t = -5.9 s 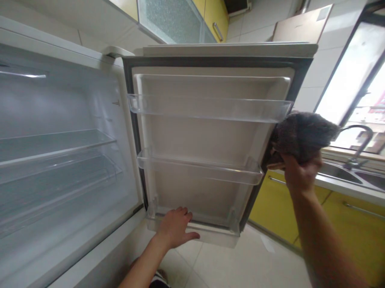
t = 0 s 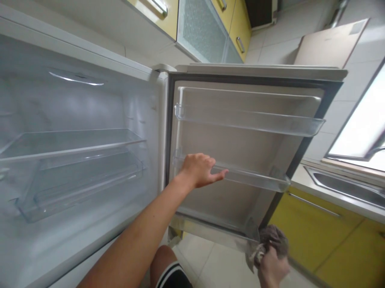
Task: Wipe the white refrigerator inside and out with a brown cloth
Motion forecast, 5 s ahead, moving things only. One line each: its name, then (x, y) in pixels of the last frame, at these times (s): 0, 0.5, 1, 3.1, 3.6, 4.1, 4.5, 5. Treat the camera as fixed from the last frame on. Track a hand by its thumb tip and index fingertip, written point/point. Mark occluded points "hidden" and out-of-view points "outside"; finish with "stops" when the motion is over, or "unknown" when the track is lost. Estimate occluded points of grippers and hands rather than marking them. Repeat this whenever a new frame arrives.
brown patterned cloth: (269, 244) hidden hidden hidden hidden (311, 99) (256, 85) (195, 81)
white refrigerator door: (236, 156) (236, 155) (240, 165) (227, 156) (226, 156) (226, 156) (226, 155) (233, 158)
left hand: (228, 171)/(208, 171) (229, 172)/(210, 170) (229, 173)/(208, 170) (229, 165)/(212, 164) stops

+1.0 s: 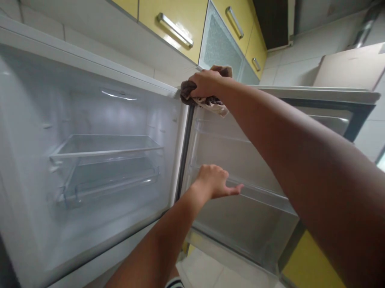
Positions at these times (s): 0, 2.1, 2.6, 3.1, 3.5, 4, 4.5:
brown patterned cloth: hidden hidden hidden (336, 118) (273, 103) (214, 98) (209, 92)
white refrigerator door: (256, 180) (242, 169) (241, 169) (241, 169) (241, 168) (249, 172) (248, 174)
left hand: (244, 187)/(222, 181) (245, 178)/(226, 176) (244, 179)/(226, 177) (245, 179)/(227, 176) (246, 178)/(228, 175) (246, 180)/(226, 177) (247, 182)/(225, 178)

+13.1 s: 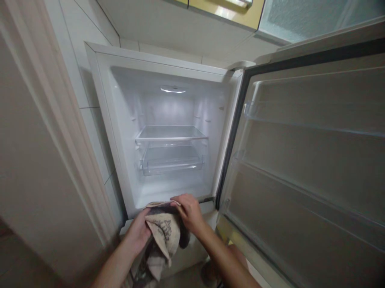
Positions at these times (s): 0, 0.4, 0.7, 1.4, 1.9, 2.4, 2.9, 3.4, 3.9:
brown patterned cloth: (164, 236) (159, 236) (158, 239) (154, 240) (165, 251) (180, 238) (170, 172) (163, 213) (165, 208)
left hand: (155, 208)/(157, 206) (156, 209)/(155, 200) (155, 211)/(153, 201) (153, 218)/(151, 205) (160, 223)/(161, 214) (169, 220)/(164, 214) (163, 166)/(164, 159) (156, 230)/(154, 223) (157, 207)/(151, 200)
right hand: (170, 205)/(169, 203) (174, 217)/(166, 215) (163, 232)/(166, 224) (156, 263)/(155, 246) (183, 239)/(178, 236) (198, 220)/(185, 211) (194, 157)/(187, 155) (185, 226)/(176, 222) (169, 207)/(176, 189)

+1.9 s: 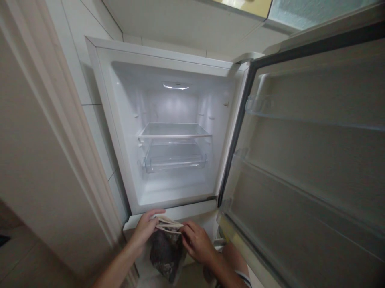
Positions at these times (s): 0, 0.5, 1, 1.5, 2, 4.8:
brown patterned cloth: (167, 248) (181, 235) (171, 169) (165, 210) (167, 205) (164, 183)
left hand: (162, 220)/(163, 212) (171, 218)/(166, 211) (165, 164)/(165, 156) (158, 227)/(156, 220) (160, 204)/(154, 197) (156, 230)/(157, 202)
right hand: (185, 237)/(180, 234) (200, 219)/(187, 209) (196, 155)/(189, 153) (187, 224)/(178, 219) (172, 205)/(179, 187) (158, 174)/(162, 173)

